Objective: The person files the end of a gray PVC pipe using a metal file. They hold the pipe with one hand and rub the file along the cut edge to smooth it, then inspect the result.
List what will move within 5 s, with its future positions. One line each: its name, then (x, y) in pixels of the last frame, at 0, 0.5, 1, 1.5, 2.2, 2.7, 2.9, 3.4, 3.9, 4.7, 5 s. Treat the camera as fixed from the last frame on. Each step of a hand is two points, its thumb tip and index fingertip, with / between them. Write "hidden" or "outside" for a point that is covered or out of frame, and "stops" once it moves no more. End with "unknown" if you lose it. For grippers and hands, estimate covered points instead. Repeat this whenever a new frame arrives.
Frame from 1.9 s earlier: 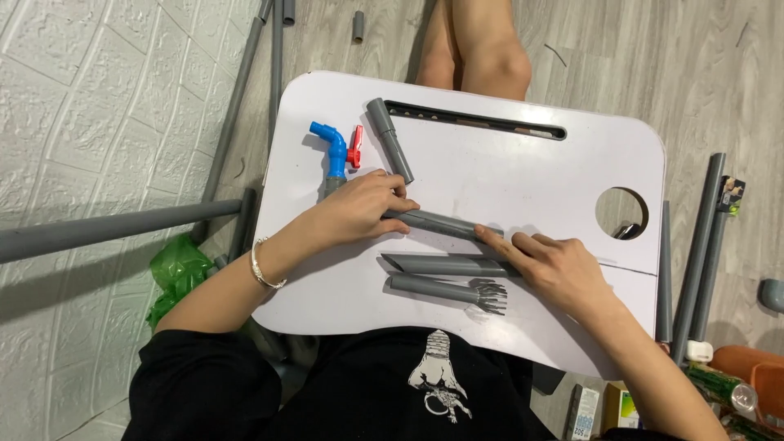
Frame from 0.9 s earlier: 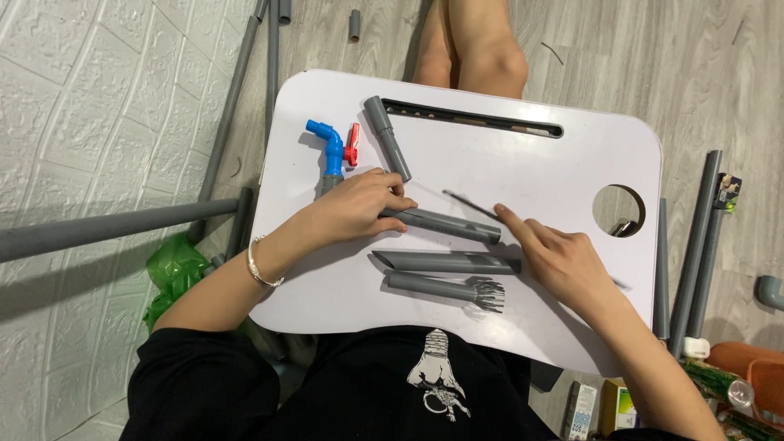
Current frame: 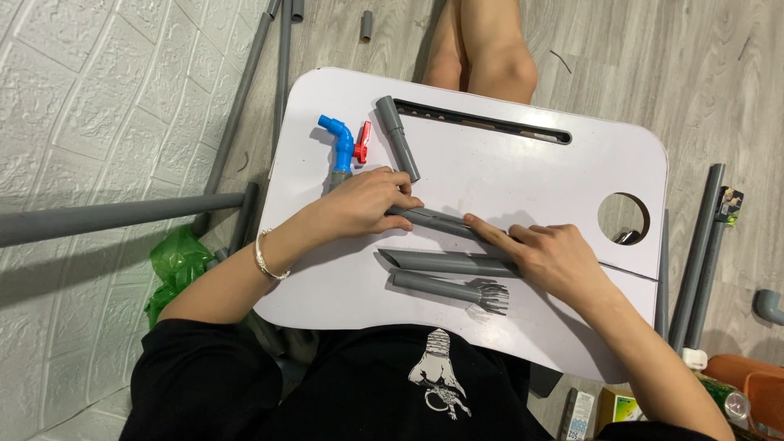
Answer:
thin metal file blade: (539, 245) (530, 246) (528, 248) (534, 253) (535, 255) (537, 257) (533, 256) (541, 258) (543, 263) (568, 288) (552, 276)
right hand: (503, 244)/(474, 221) (502, 249)/(466, 225) (498, 248)/(462, 224) (498, 254)/(457, 223) (504, 255)/(457, 225) (510, 255)/(460, 224) (500, 254)/(455, 225) (498, 251)/(452, 224) (498, 258)/(453, 228) (505, 269)/(469, 237) (495, 259)/(458, 234)

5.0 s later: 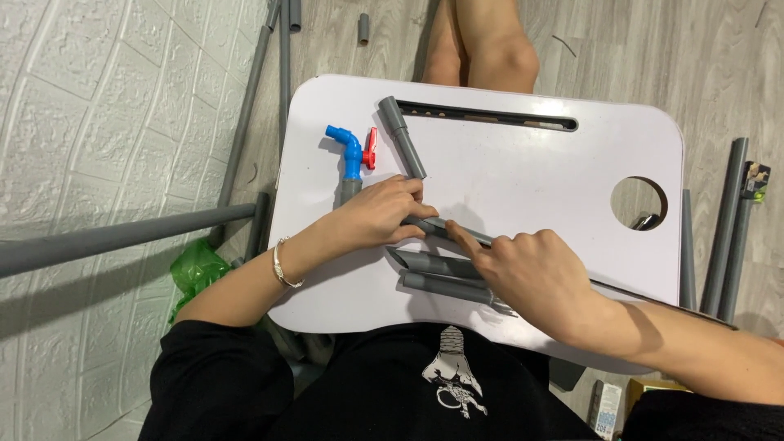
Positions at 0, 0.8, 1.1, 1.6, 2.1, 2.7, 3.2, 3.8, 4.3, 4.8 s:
thin metal file blade: (566, 272) (565, 276) (564, 277) (578, 281) (563, 275) (567, 280) (594, 276) (580, 265) (586, 269) (593, 277)
right hand: (506, 257)/(466, 233) (526, 255)/(454, 222) (524, 259)/(454, 223) (551, 263)/(468, 228) (525, 261)/(454, 225) (535, 263)/(458, 226) (524, 263)/(530, 236) (535, 257)/(522, 253) (537, 259)/(529, 261) (527, 256)/(520, 256)

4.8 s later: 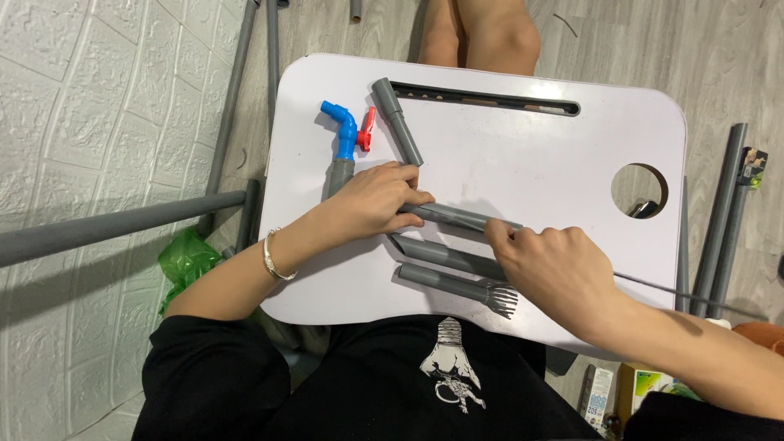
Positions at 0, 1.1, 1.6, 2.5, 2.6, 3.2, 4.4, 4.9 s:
thin metal file blade: (594, 266) (579, 257) (593, 256) (592, 262) (587, 259) (596, 267) (589, 251) (617, 258)
right hand: (528, 244)/(520, 244) (510, 240)/(503, 240) (514, 241)/(509, 238) (510, 237)/(505, 246) (509, 237)/(503, 245) (513, 243)/(503, 250) (511, 229)/(503, 238) (534, 236)/(524, 241)

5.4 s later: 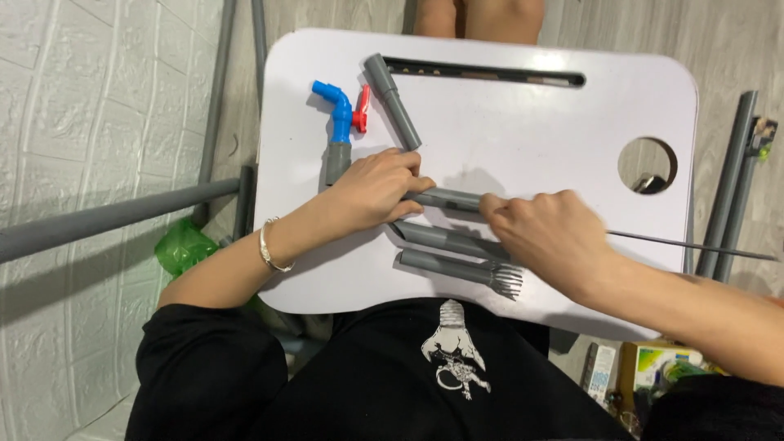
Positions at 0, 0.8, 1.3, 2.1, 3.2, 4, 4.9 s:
gray PVC pipe: (428, 196) (428, 200) (428, 196) (429, 196) (519, 54) outside (486, 79)
thin metal file blade: (609, 233) (583, 222) (616, 226) (603, 233) (700, 196) outside (762, 145)
left hand: (418, 210)/(431, 187) (420, 212)/(430, 186) (418, 212)/(429, 184) (419, 211)/(429, 185) (494, 122)/(494, 57) (573, 66)/outside (462, 117)/(486, 73)
right hand: (523, 219)/(512, 219) (505, 215)/(503, 213) (525, 212)/(519, 215) (522, 216)/(514, 218) (629, 159)/(635, 122) (665, 83)/outside (614, 111)/(625, 116)

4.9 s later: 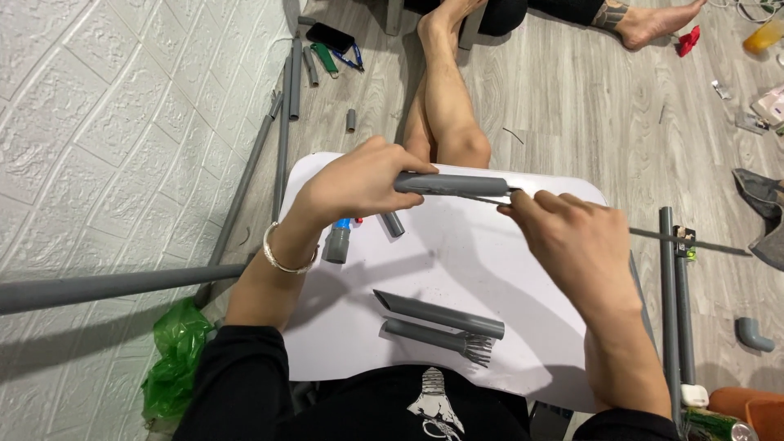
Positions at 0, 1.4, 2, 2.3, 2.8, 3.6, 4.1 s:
gray PVC pipe: (435, 185) (435, 191) (429, 199) (435, 174) (366, 147) (366, 152) (372, 151)
thin metal file blade: (600, 225) (560, 220) (568, 226) (539, 223) (461, 243) stops
left hand: (420, 207)/(436, 182) (418, 207)/(426, 189) (413, 214)/(409, 205) (443, 182)/(438, 133) (324, 37)/(361, 86) (335, 31)/(371, 88) (332, 35)/(377, 86)
right hand: (514, 205)/(523, 209) (504, 208)/(519, 221) (488, 212)/(506, 227) (493, 205)/(506, 222) (474, 274)/(461, 221) (482, 290)/(477, 255) (483, 291)/(482, 254)

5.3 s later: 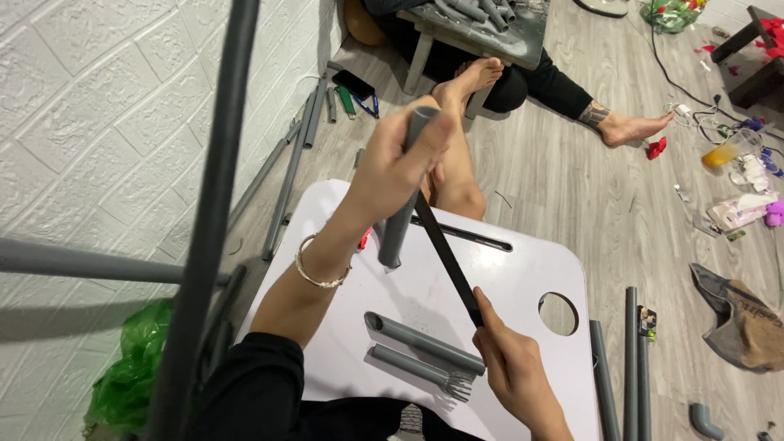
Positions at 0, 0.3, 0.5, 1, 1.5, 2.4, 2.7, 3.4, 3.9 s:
gray PVC pipe: (405, 196) (424, 180) (420, 179) (423, 181) (413, 191) (427, 189) (411, 179) (431, 191) (419, 177)
left hand: (451, 120)/(438, 150) (429, 83)/(442, 124) (418, 86)/(437, 124) (398, 83)/(431, 125) (457, 128)/(451, 156) (439, 103)/(450, 145) (412, 85)/(427, 126) (442, 104)/(455, 146) (412, 79)/(434, 126)

